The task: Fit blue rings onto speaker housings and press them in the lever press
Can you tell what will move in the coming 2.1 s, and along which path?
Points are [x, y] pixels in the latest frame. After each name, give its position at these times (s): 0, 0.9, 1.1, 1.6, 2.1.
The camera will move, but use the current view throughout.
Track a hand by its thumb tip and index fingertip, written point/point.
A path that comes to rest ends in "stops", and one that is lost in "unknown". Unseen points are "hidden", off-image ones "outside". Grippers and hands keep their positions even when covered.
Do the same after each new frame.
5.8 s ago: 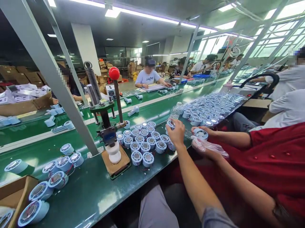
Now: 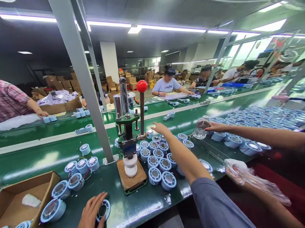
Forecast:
blue speaker housing: [150, 133] [124, 206] [126, 206] [120, 208] [119, 209]
blue plastic ring: [103, 210] [107, 207] [103, 201] [118, 203] [118, 204]
left hand: [101, 212]/[107, 196] [107, 217]/[110, 191] [105, 211]/[103, 189] [116, 215]/[118, 188] [119, 214]/[117, 192]
right hand: [152, 127]/[155, 126] [131, 221]/[114, 216] [122, 215]/[121, 195] [119, 214]/[122, 185] [125, 215]/[116, 192]

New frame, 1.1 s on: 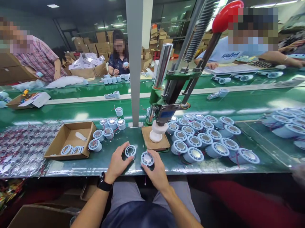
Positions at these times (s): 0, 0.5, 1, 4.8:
blue plastic ring: [130, 151] [142, 155] [142, 156] hidden
left hand: [131, 157]/[130, 143] [141, 162]/[143, 145] [142, 162]/[141, 148] [132, 158]/[133, 147]
right hand: [145, 164]/[145, 151] [142, 162]/[146, 144] [147, 164]/[142, 147] [190, 105]/[190, 104]

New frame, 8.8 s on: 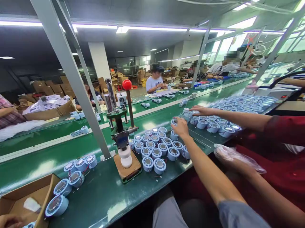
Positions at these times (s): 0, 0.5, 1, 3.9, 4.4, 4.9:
blue speaker housing: hidden hidden [151, 127] [127, 162] [129, 161] [188, 166]
blue speaker housing: hidden hidden hidden [106, 173] [113, 180] [113, 180]
blue plastic ring: hidden hidden [107, 197] [126, 158] [128, 158] [189, 163]

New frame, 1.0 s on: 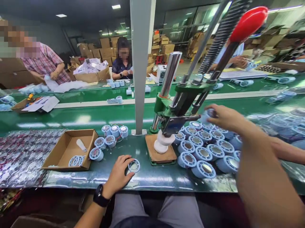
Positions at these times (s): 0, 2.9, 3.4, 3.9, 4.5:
blue speaker housing: [207, 117] [161, 146] [164, 146] [270, 194] [243, 182]
blue speaker housing: hidden [136, 147] [141, 155] stops
blue plastic ring: [134, 166] [161, 142] [164, 143] [275, 193] [247, 180]
blue plastic ring: hidden hidden hidden [96, 155] [124, 164]
left hand: [131, 171]/[135, 160] [139, 152]/[138, 144] [75, 160]/[76, 155] [96, 156]/[98, 153] [125, 170]/[124, 154]

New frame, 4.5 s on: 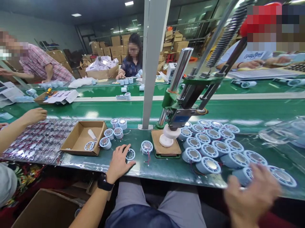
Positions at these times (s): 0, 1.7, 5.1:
blue speaker housing: [147, 148] [158, 136] hidden
blue plastic ring: [130, 154] [159, 134] hidden
press lever with red knob: [260, 19] [251, 17] [255, 23]
left hand: [131, 160]/[130, 146] [161, 140]/[163, 130] [93, 145]/[92, 142]
right hand: [222, 172]/[243, 160] outside/[238, 3] unknown

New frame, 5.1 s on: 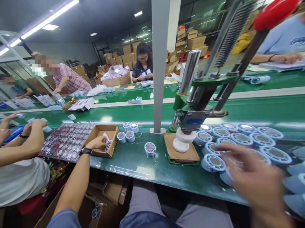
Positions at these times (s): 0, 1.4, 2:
blue speaker housing: [150, 149] [157, 160] [155, 163]
blue plastic ring: hidden [140, 155] [154, 159]
left hand: [108, 145]/[107, 143] [143, 160]/[141, 148] [152, 165]/[155, 147]

